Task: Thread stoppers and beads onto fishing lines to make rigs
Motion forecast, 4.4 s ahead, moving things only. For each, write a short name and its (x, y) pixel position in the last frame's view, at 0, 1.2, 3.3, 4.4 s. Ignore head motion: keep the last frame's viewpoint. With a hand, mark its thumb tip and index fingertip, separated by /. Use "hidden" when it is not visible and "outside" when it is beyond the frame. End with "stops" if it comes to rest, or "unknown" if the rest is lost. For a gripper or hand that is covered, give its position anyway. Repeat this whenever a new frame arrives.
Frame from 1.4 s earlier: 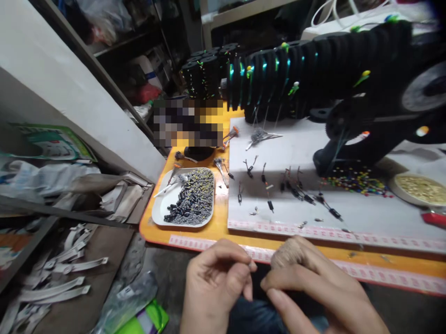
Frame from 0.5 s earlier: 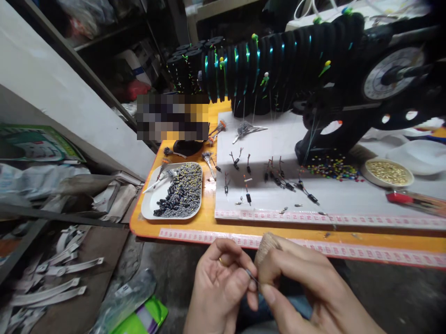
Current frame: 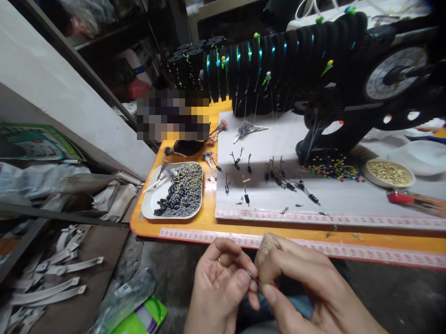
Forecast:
fishing line rig with black sleeve and beads: (254, 278) (258, 270) (330, 234) (279, 274)
left hand: (255, 268)/(240, 253) (249, 272)/(238, 263) (290, 267)/(264, 230) (286, 301)/(256, 239)
right hand: (268, 282)/(274, 310) (274, 265)/(269, 284) (333, 232)/(330, 222) (278, 269)/(280, 283)

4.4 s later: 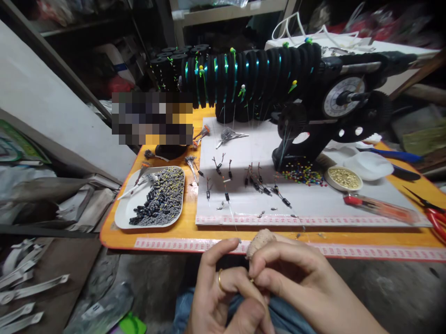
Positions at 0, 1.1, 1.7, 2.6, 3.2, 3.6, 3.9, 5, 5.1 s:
fishing line rig with black sleeve and beads: (252, 279) (254, 268) (261, 275) (258, 270) (257, 269) (268, 258) (260, 253) (284, 250) (278, 247)
left hand: (258, 306)/(232, 245) (253, 285)/(240, 269) (242, 263)/(253, 265) (256, 279)/(245, 251) (261, 285)/(251, 256) (263, 290)/(288, 267) (241, 257)/(255, 252) (267, 258)/(284, 250) (260, 249)/(275, 249)
right hand: (250, 274)/(252, 288) (266, 271)/(251, 280) unknown

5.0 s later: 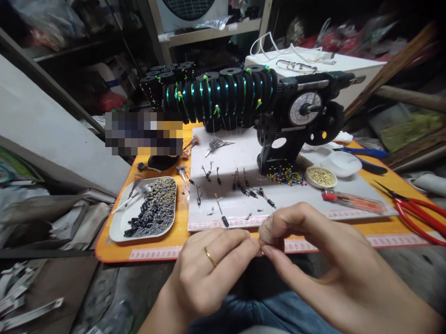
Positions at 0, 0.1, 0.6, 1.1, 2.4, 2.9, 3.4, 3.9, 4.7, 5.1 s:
fishing line rig with black sleeve and beads: (261, 248) (256, 245) (247, 247) (245, 232) (239, 241) (234, 233) (228, 234) (231, 236) (230, 244) (231, 248)
left hand: (246, 256)/(262, 247) (242, 249)/(254, 247) (229, 248)/(241, 257) (231, 237)/(242, 240) (235, 241)/(239, 250) (226, 235)/(235, 244) (231, 240)/(226, 240) (222, 245)/(224, 253) (222, 245)/(227, 251) (227, 247)/(229, 256)
right hand: (272, 248)/(274, 246) (264, 245)/(269, 239) (268, 256)/(252, 260) (276, 257)/(252, 254) (249, 255)/(237, 260) (242, 242)/(231, 239) (238, 236)/(226, 235) (241, 233)/(236, 242) (239, 243)/(232, 252) (238, 243)/(234, 256)

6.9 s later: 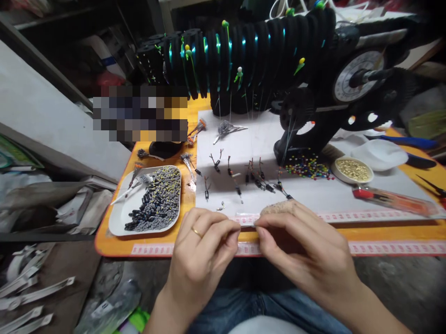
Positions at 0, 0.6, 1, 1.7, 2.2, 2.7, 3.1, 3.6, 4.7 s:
fishing line rig with black sleeve and beads: (247, 226) (272, 215) (274, 216) (266, 216) (274, 215) (278, 214) (281, 213) stops
left hand: (232, 229)/(242, 230) (254, 217)/(260, 220) (257, 217)/(263, 220) (250, 220)/(257, 225) (257, 218)/(263, 223) (254, 217)/(262, 221) (252, 213)/(262, 219) stops
right hand: (264, 226)/(259, 230) (286, 221)/(285, 217) (291, 219)/(288, 217) (282, 219)/(279, 218) (290, 216)/(287, 217) (300, 215)/(299, 216) (308, 214)/(304, 215) (307, 216)/(303, 215) (311, 216)/(306, 214)

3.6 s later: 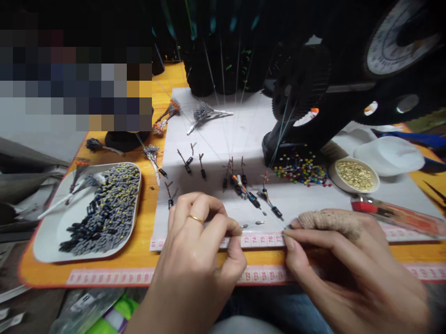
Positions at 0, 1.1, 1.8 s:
fishing line rig with black sleeve and beads: (261, 232) (263, 231) (270, 304)
left hand: (225, 230)/(236, 240) (227, 233)/(239, 242) (289, 304)/outside
right hand: (293, 236)/(288, 238) (299, 238)/(293, 238) outside

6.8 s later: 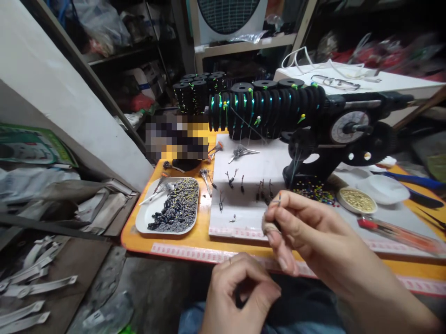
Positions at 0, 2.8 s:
thin fishing line with small stoppers: (276, 199) (219, 291)
left hand: (278, 282)/(279, 299) (194, 241)/(194, 243)
right hand: (270, 214)/(272, 227) (242, 289)/(233, 293)

